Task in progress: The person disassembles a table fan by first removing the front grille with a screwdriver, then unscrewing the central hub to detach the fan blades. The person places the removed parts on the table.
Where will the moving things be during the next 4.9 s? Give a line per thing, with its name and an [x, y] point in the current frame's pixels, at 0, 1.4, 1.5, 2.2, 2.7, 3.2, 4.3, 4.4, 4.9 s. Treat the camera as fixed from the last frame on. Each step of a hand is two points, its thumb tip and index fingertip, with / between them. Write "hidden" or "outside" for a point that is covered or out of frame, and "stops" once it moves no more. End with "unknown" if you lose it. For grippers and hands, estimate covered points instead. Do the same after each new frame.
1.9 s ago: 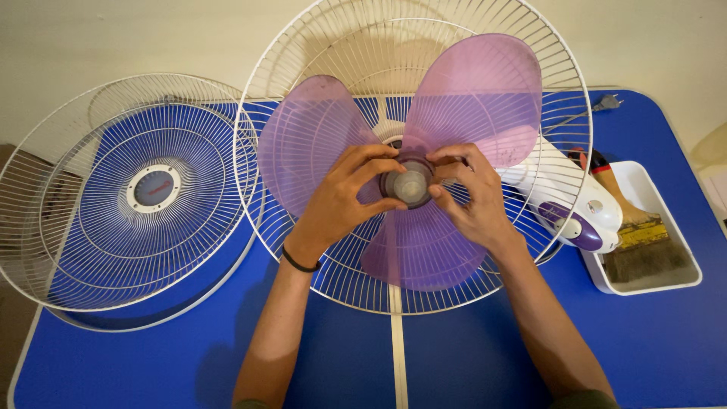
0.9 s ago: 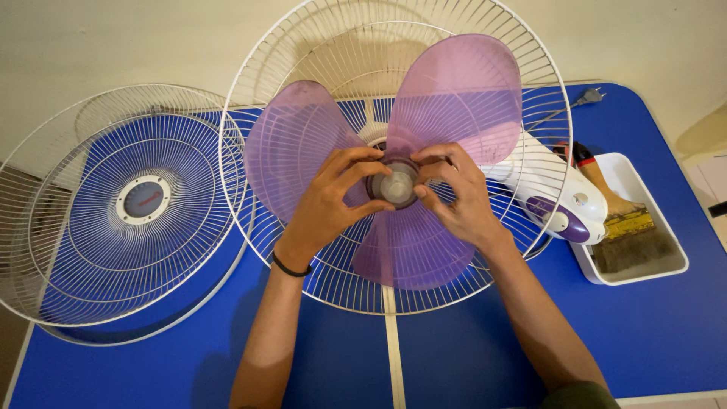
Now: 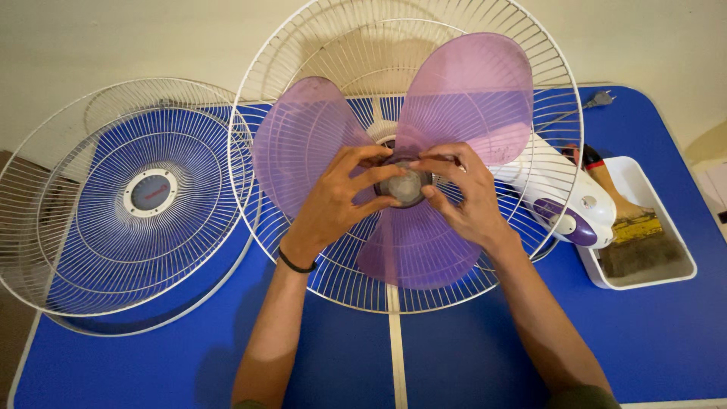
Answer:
translucent white hub cap: [404, 185] [402, 186] [402, 186] [401, 186] [399, 184] [358, 186] [200, 269] [202, 269] [195, 237]
left hand: [397, 207]/[401, 172] [396, 210]/[398, 169] [398, 213]/[395, 169] [396, 209]/[396, 171] [391, 203]/[391, 168] [347, 208]/[340, 170] [201, 277]/[185, 267] [203, 277]/[188, 268] [216, 272]/[210, 254]
right hand: [419, 190]/[418, 167] [416, 194]/[418, 170] [416, 193]/[426, 176] [416, 195]/[417, 168] [416, 196]/[420, 165] [384, 213]/[382, 178] [217, 306]/[208, 271] [214, 304]/[206, 270] [225, 297]/[216, 266]

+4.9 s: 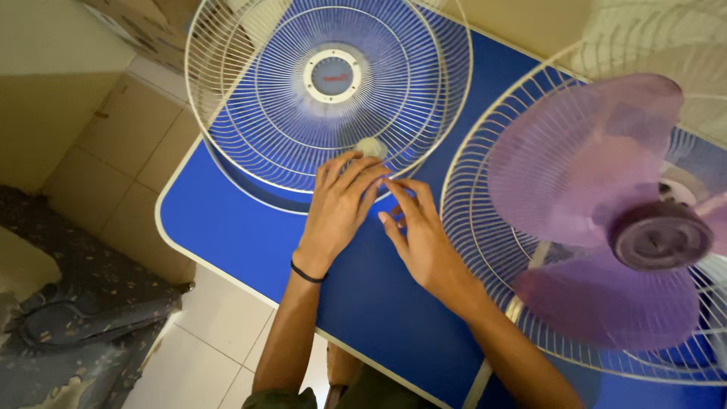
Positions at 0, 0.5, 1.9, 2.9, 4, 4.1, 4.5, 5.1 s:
purple three-blade fan propeller: [661, 236] [661, 236] [687, 187] [681, 187] [668, 190] [669, 190] [666, 190] [657, 190]
left hand: [378, 187]/[382, 165] [455, 193]/[479, 175] [641, 220]/[720, 147] [641, 223]/[725, 148] [643, 225]/[718, 151] [644, 226]/[719, 151] [639, 231]/outside [640, 232]/[724, 150]
right hand: [381, 219]/[384, 181] [486, 233]/[484, 210] [695, 243]/outside [683, 233]/outside [680, 239]/outside [679, 240]/outside [684, 242]/outside [675, 245]/outside

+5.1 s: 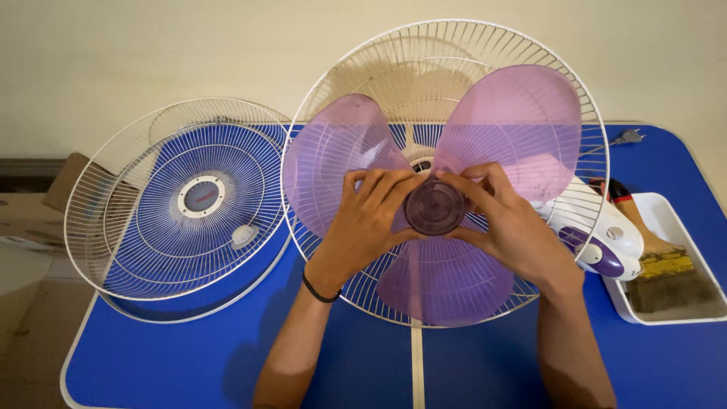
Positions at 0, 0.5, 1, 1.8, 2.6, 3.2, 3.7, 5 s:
purple three-blade fan propeller: [435, 207] [378, 208] [297, 221] [215, 243] [217, 250] [208, 213] stops
left hand: [425, 239]/[424, 175] [361, 246]/[351, 182] [271, 267]/[252, 235] [188, 288]/[166, 273] [235, 340]/[226, 321] [258, 329]/[253, 310] [325, 309]/[333, 291] [446, 231]/[454, 207]
right hand: [447, 240]/[440, 176] [389, 243]/[380, 187] [310, 267]/[294, 230] [291, 298]/[284, 288] [267, 321]/[263, 309] [277, 333]/[270, 333] [359, 326]/[352, 323] [446, 231]/[464, 194]

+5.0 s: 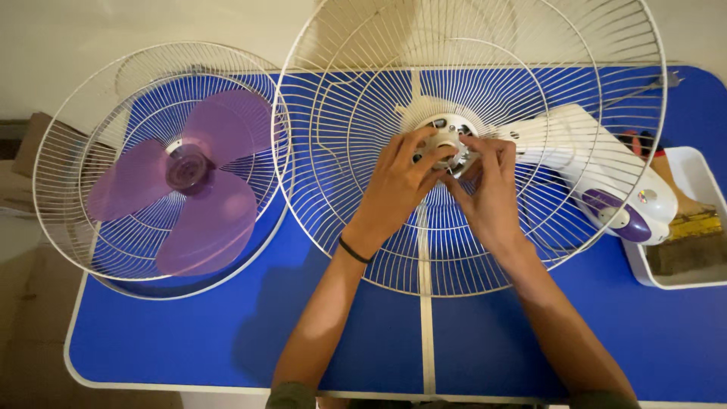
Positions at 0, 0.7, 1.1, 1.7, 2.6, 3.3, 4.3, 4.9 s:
left hand: [444, 177]/[452, 150] [437, 173]/[446, 155] [439, 179]/[447, 161] [437, 168]/[443, 148] [438, 163]/[442, 147] [444, 164]/[448, 150] [449, 168]/[450, 144] [452, 168]/[445, 150]
right hand: [444, 178]/[464, 135] [450, 179]/[462, 145] [451, 182]/[459, 149] [448, 170]/[456, 135] [448, 171]/[457, 138] [456, 171]/[465, 138] [465, 169]/[473, 137] [464, 167]/[473, 135]

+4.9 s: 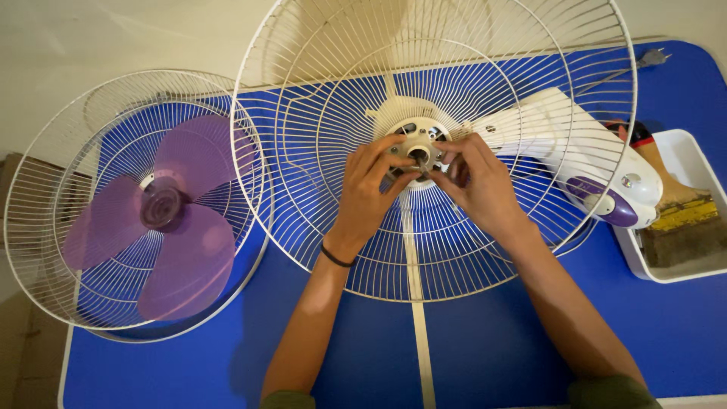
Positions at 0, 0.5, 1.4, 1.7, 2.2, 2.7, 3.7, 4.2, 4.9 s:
red and black screwdriver: [617, 131] [617, 131] [617, 131] [617, 131] [617, 131] [617, 131] [607, 146] [612, 142] [686, 137]
left hand: [418, 180]/[409, 163] [418, 178]/[423, 153] [412, 172]/[420, 157] [414, 172]/[420, 156] [463, 221]/[478, 213] [583, 238]/[627, 227] [640, 184]/[640, 159] [664, 188]/[667, 145] [725, 178]/outside
right hand: [431, 178]/[435, 146] [430, 179]/[436, 145] [429, 179]/[435, 147] [431, 179]/[438, 147] [494, 232]/[491, 216] [642, 223]/[644, 212] [625, 188]/[622, 162] [632, 187]/[626, 153] [689, 153]/[677, 134]

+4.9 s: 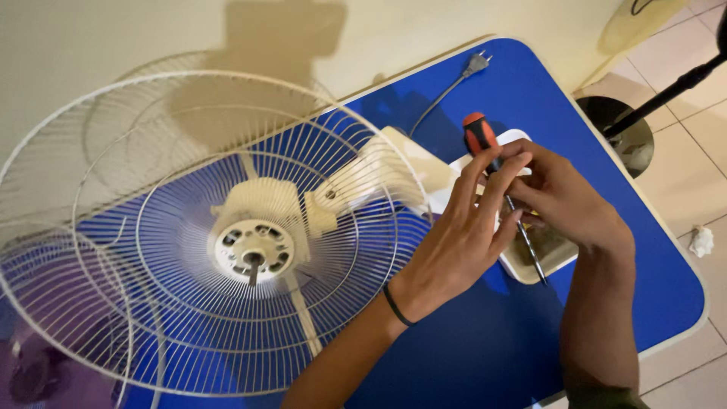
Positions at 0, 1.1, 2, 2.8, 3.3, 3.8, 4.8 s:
red and black screwdriver: [495, 168] [408, 167] [406, 161] [397, 156] [419, 152] [429, 147] [398, 222]
left hand: [521, 213]/[525, 153] [269, 214]/[263, 184] [180, 254]/[151, 224] [183, 263]/[151, 233] [153, 262]/[149, 244] [156, 275]/[154, 267] [261, 264]/[265, 251]
right hand: [502, 181]/[492, 162] [401, 183]/[415, 156] [397, 173]/[416, 155] [388, 168]/[408, 151] [411, 162]/[431, 143] [420, 154]/[443, 137] [392, 236]/[404, 211]

